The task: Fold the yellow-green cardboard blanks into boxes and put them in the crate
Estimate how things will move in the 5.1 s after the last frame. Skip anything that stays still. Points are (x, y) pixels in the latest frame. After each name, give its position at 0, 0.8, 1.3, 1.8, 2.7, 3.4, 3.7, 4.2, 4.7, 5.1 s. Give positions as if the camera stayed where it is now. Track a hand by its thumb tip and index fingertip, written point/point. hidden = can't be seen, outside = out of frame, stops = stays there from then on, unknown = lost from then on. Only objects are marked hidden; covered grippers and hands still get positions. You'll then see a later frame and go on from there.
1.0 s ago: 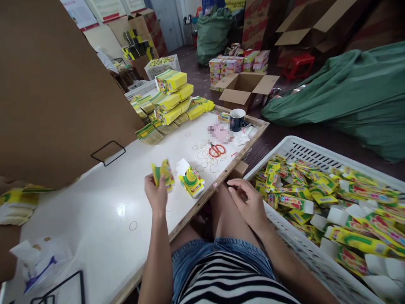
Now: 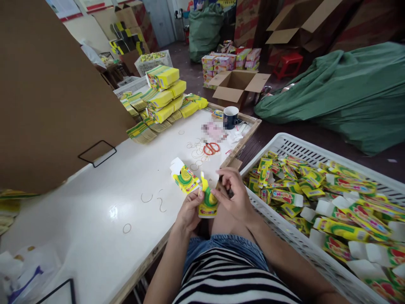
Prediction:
yellow-green cardboard box: (208, 199) (218, 208) (217, 198) (217, 194) hidden hidden hidden hidden hidden hidden
yellow-green cardboard box: hidden hidden hidden hidden (186, 177) (195, 180) (196, 187) (201, 188) (211, 207) (214, 206)
left hand: (206, 193)/(208, 195) (216, 206)/(209, 191) (215, 196)/(208, 183) (217, 196)/(210, 183) (193, 196)/(191, 186) (187, 190)/(182, 178) (191, 189)/(200, 184) (200, 191)/(184, 175) (206, 205)/(201, 187) (209, 201)/(203, 183)
right hand: (214, 188)/(215, 175) (221, 189)/(219, 196) (222, 186)/(216, 184) (219, 191)/(216, 180) (215, 181)/(212, 181) (206, 181)/(207, 179) (204, 188)/(205, 187) (207, 189)/(207, 181) (212, 189)/(210, 192) (215, 183)/(210, 175)

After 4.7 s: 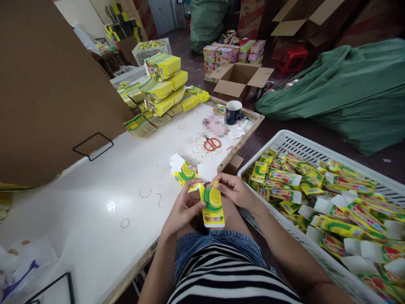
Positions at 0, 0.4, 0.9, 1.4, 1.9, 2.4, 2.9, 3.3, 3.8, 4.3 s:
yellow-green cardboard box: (212, 204) (215, 203) (215, 196) (217, 197) hidden hidden hidden hidden hidden hidden
yellow-green cardboard box: hidden hidden hidden hidden (188, 174) (188, 175) (191, 181) (199, 184) (211, 198) (213, 198)
left hand: (207, 203)/(202, 184) (210, 199)/(204, 179) (213, 196)/(208, 178) (215, 196)/(210, 180) (192, 189)/(194, 184) (193, 192)/(196, 184) (182, 184)/(184, 176) (196, 181)/(198, 179) (208, 196)/(202, 180) (211, 195)/(206, 180)
right hand: (214, 186)/(211, 189) (217, 180)/(211, 172) (217, 189)/(213, 178) (218, 184)/(214, 180) (224, 174)/(221, 176) (196, 180)/(194, 172) (200, 179)/(201, 177) (206, 184)/(207, 186) (214, 186)/(210, 179) (221, 181)/(212, 181)

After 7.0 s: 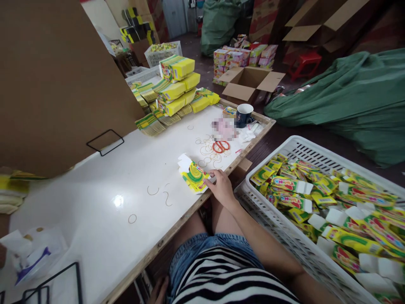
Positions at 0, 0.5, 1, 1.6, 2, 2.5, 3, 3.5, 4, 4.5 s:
yellow-green cardboard box: (196, 176) (195, 175) (195, 176) (198, 179) (202, 188) (207, 187) (212, 189) (222, 203) (220, 195) (220, 194)
right hand: (206, 179)/(207, 174) (204, 181)/(206, 174) (205, 180)/(206, 176) (208, 179)/(211, 181) (210, 190)/(212, 190) (211, 190)/(211, 191) (217, 188)/(215, 173) (223, 183)/(221, 186) (223, 189)/(218, 177) (222, 188)/(218, 178)

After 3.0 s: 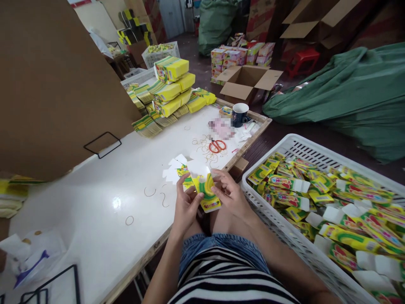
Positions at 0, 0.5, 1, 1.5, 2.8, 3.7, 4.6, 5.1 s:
yellow-green cardboard box: (206, 191) (216, 205) (215, 196) (214, 195) (283, 184) stops
yellow-green cardboard box: hidden hidden hidden hidden (198, 195) (204, 191) (217, 203) (217, 195)
left hand: (205, 193)/(190, 176) (212, 201)/(202, 181) (215, 195)/(210, 180) (215, 195)/(210, 180) (193, 192)/(201, 184) (201, 188)/(201, 186) (214, 200)/(201, 177) (217, 195)/(210, 180)
right hand: (211, 189)/(209, 175) (216, 184)/(215, 187) (217, 190)/(213, 178) (217, 189)/(213, 179) (207, 190)/(208, 186) (208, 185)/(209, 187) (219, 181)/(213, 173) (219, 190)/(216, 178)

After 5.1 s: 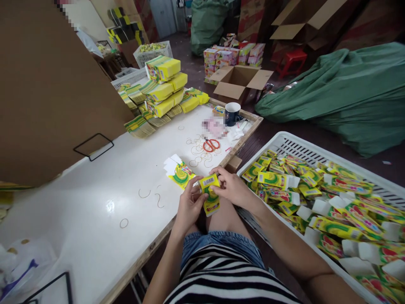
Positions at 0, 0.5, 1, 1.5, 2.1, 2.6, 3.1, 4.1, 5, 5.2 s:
yellow-green cardboard box: (211, 193) (210, 196) (218, 194) (224, 192) hidden hidden hidden hidden hidden hidden
yellow-green cardboard box: hidden hidden hidden hidden (185, 175) (186, 178) (192, 179) (199, 190) (208, 197) (211, 197)
left hand: (210, 194)/(204, 179) (207, 194)/(199, 179) (218, 193)/(210, 178) (213, 188)/(208, 177) (191, 192)/(192, 182) (194, 194)/(189, 180) (195, 203)/(200, 196) (199, 191)/(183, 179) (208, 196)/(203, 184) (210, 197)/(206, 182)
right hand: (213, 189)/(210, 177) (212, 182)/(207, 177) (218, 182)/(217, 179) (232, 174)/(230, 175) (196, 180)/(196, 178) (196, 181)/(195, 180) (200, 182)/(199, 183) (206, 191)/(206, 186) (213, 186)/(207, 182) (214, 191)/(207, 181)

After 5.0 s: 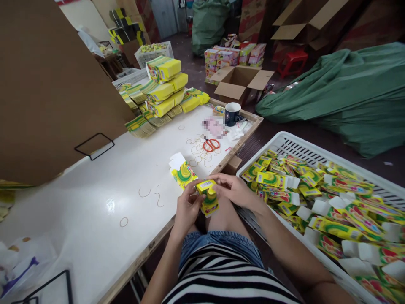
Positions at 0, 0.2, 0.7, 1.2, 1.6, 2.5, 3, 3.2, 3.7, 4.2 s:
yellow-green cardboard box: hidden hidden hidden (186, 175) (184, 175) (194, 186) (198, 187) (202, 190) (210, 207) (209, 198)
left hand: (207, 196)/(203, 183) (210, 196)/(206, 182) (209, 194)/(203, 181) (200, 193)/(192, 176) (192, 192)/(192, 181) (193, 188)/(198, 184) (194, 185)/(191, 183) (200, 192)/(187, 178) (207, 204)/(196, 183) (208, 197)/(203, 183)
right hand: (213, 186)/(206, 181) (213, 190)/(207, 180) (209, 186)/(206, 181) (223, 175)/(222, 172) (194, 179)/(191, 172) (199, 190)/(201, 189) (204, 191)/(205, 189) (206, 191)/(206, 174) (211, 187)/(206, 180) (213, 191)/(207, 182)

